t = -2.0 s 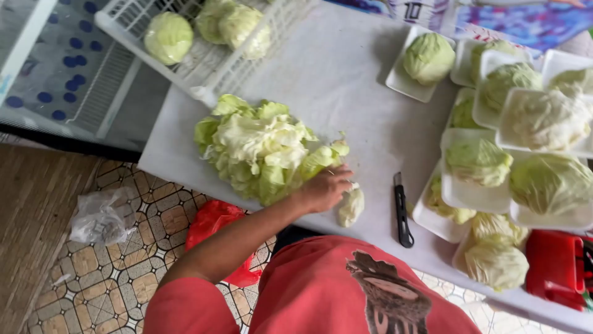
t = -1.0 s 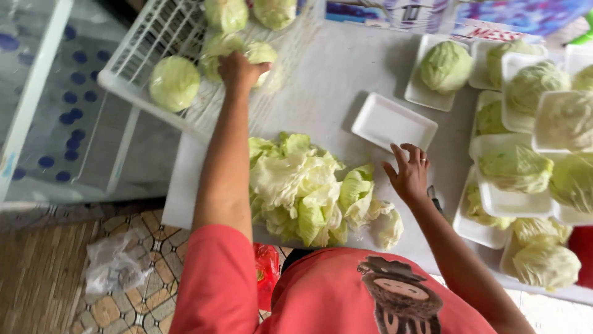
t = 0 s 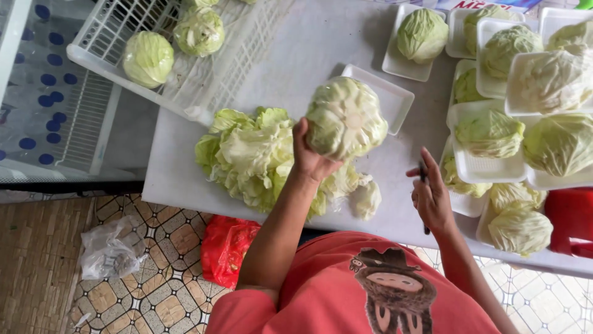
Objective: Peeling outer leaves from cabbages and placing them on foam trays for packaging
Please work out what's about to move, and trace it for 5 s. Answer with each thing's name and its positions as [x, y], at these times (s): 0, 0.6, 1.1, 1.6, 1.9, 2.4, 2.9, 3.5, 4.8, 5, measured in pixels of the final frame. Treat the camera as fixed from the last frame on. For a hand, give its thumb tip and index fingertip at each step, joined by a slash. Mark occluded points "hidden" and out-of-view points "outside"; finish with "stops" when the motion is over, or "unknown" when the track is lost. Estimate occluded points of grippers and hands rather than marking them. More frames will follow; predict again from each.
pale green cabbage: [346, 118] [401, 146] [426, 160] [403, 150] [418, 155] [415, 166] [399, 160] [408, 163] [400, 179] [396, 177]
black utility knife: [424, 190] [427, 200] [464, 188] [443, 199] [445, 193] [461, 188] [419, 194] [449, 215] stops
clear plastic wrap: [346, 118] [401, 146] [426, 160] [403, 150] [418, 155] [415, 166] [399, 160] [408, 166] [414, 178] [404, 177]
left hand: [301, 110]/[337, 99] [375, 152]/[389, 104] [414, 167]/[418, 114] [383, 151]/[389, 126] [403, 164]/[401, 117] [401, 171]/[400, 128] [363, 152]/[387, 144] [397, 178]/[397, 131] [363, 171]/[390, 153] [362, 170]/[390, 153]
right hand: [421, 183]/[425, 152] [422, 208]/[429, 174] [453, 192]/[466, 159] [438, 207]/[442, 173] [442, 204]/[439, 171] [459, 185]/[463, 152] [407, 189]/[411, 173] [427, 177]/[432, 175] [463, 158]/[454, 158] [438, 180]/[429, 167]

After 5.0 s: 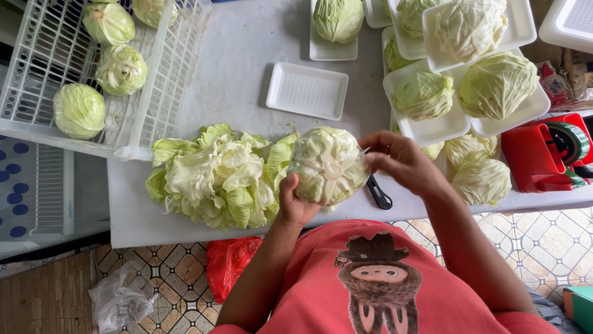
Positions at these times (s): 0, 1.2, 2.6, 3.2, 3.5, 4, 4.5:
pale green cabbage: [328, 165] [332, 181] [351, 175] [357, 150] [349, 157] [333, 159] [287, 145]
clear plastic wrap: [335, 163] [340, 175] [365, 161] [373, 154] [383, 135] [388, 128] [308, 198]
left hand: [291, 168]/[318, 143] [312, 185]/[326, 155] [382, 194]/[341, 143] [362, 170]/[345, 131] [336, 172]/[330, 133] [330, 177]/[320, 146] [264, 152]/[271, 141]
right hand: [365, 158]/[358, 147] [359, 174]/[356, 153] [382, 146]/[378, 149] [376, 130]/[392, 139] [402, 105]/[412, 110] [429, 94]/[435, 94] [303, 193]/[304, 192]

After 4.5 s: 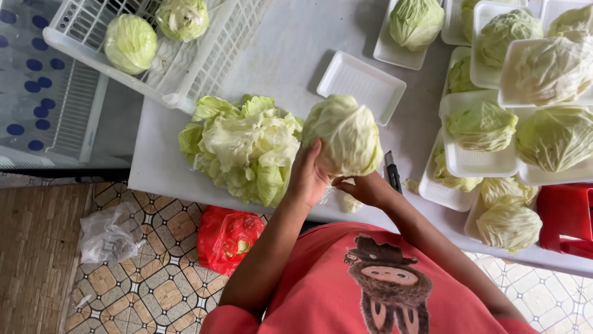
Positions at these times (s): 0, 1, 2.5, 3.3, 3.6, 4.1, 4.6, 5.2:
pale green cabbage: [342, 136] [342, 125] [360, 167] [364, 170] [355, 166] [362, 174] [350, 162] [348, 164]
clear plastic wrap: [335, 193] [359, 176] hidden hidden hidden hidden hidden hidden
crumpled yellow-green cabbage leaf: hidden [375, 141] [383, 138] [407, 147] [402, 152] [407, 170] [385, 170] [426, 174]
left hand: [318, 137]/[325, 127] [343, 137]/[307, 105] [365, 184]/[347, 133] [345, 163]/[342, 130] [369, 170]/[328, 134] [349, 192]/[374, 131] [353, 180]/[350, 120] [337, 190]/[355, 126]
right hand: [334, 187]/[335, 186] [387, 140]/[389, 140] [366, 166]/[385, 107] [386, 140]/[391, 139] [379, 150]/[393, 140] [400, 155]/[404, 161] [370, 194]/[381, 165] [415, 165]/[403, 173]

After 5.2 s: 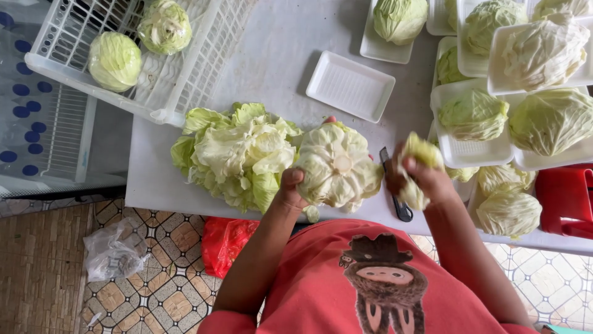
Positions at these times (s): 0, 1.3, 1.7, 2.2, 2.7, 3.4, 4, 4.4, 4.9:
pale green cabbage: [338, 167] [368, 142] [370, 155] [375, 174] [424, 172] [360, 139] [345, 140] [347, 150] [340, 151]
black utility knife: [395, 188] [395, 188] [395, 188] [395, 188] [395, 188] [395, 188] [391, 176] [424, 177] [380, 184]
pale cabbage leaf: hidden hidden [348, 135] [322, 167] [358, 171] [309, 160] hidden hidden hidden
left hand: [330, 194]/[343, 128] [368, 156]/[364, 155] [336, 133]/[335, 135] [335, 151]/[327, 146] [366, 162]/[356, 149] [386, 169]/[350, 114] [309, 117]/[336, 120] [300, 125]/[340, 124] [313, 152]/[334, 130]
right hand: [406, 162]/[394, 170] [356, 178]/[388, 126] [368, 182]/[384, 136] [402, 173]/[383, 143] [409, 160]/[389, 150] [376, 169]/[386, 138] [390, 194]/[394, 172] [424, 170]/[419, 140] [390, 182]/[385, 141]

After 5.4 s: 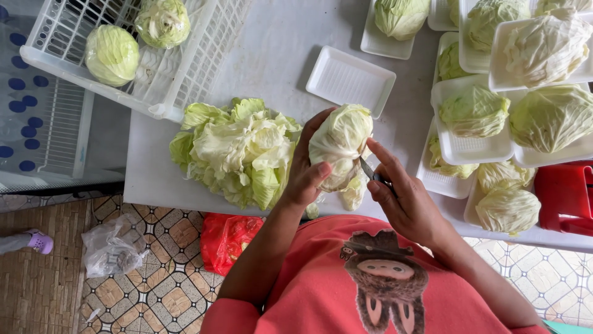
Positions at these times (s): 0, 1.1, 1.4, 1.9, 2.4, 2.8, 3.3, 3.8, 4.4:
black utility knife: [380, 180] [412, 209] [394, 207] [397, 206] [400, 206] [401, 207] [408, 203] [402, 203] [415, 200]
left hand: [327, 166]/[332, 105] [295, 140]/[324, 119] [294, 147]/[316, 123] [305, 163]/[326, 109] [314, 168]/[337, 107] [312, 163]/[329, 105] [307, 161]/[324, 107] [311, 160]/[326, 106] [297, 149]/[317, 119]
right hand: [376, 184]/[372, 142] [400, 173]/[388, 135] [385, 174]/[372, 140] [393, 174]/[375, 145] [393, 170]/[377, 143] [389, 172]/[374, 140] [396, 168]/[374, 140] [391, 167]/[375, 138] [401, 163]/[384, 133]

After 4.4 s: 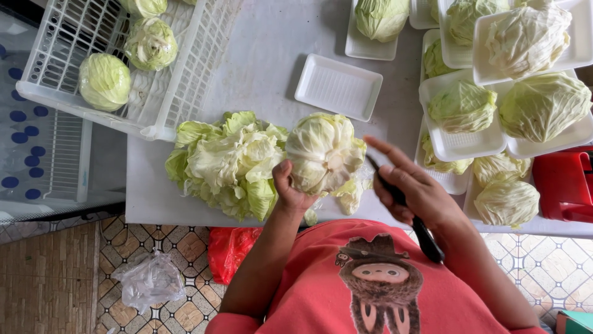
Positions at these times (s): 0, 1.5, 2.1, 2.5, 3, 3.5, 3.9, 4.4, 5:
pale green cabbage: [324, 153] [328, 155] [333, 146] [336, 141] [301, 107] [345, 85] [342, 86] [347, 89] [315, 47]
white foam tray: [338, 87] [338, 87] [338, 87] [338, 87] [338, 87] [338, 87] [339, 83] [337, 83] [310, 40]
black utility knife: [403, 204] [381, 172] stops
left hand: [286, 160]/[305, 128] [309, 180]/[306, 124] [315, 160]/[313, 119] [300, 140]/[324, 120] [321, 124]/[290, 79] [353, 111]/[363, 74] [328, 73]/[304, 52] [338, 81]/[305, 76] [298, 41]/[271, 55]
right hand: [386, 167]/[368, 139] [355, 164]/[363, 153] [346, 174]/[360, 161] [378, 151]/[386, 136] [382, 158]/[379, 152] [388, 168]/[386, 164] [379, 141]/[378, 132] [373, 119]/[379, 109] [377, 120]/[380, 106]

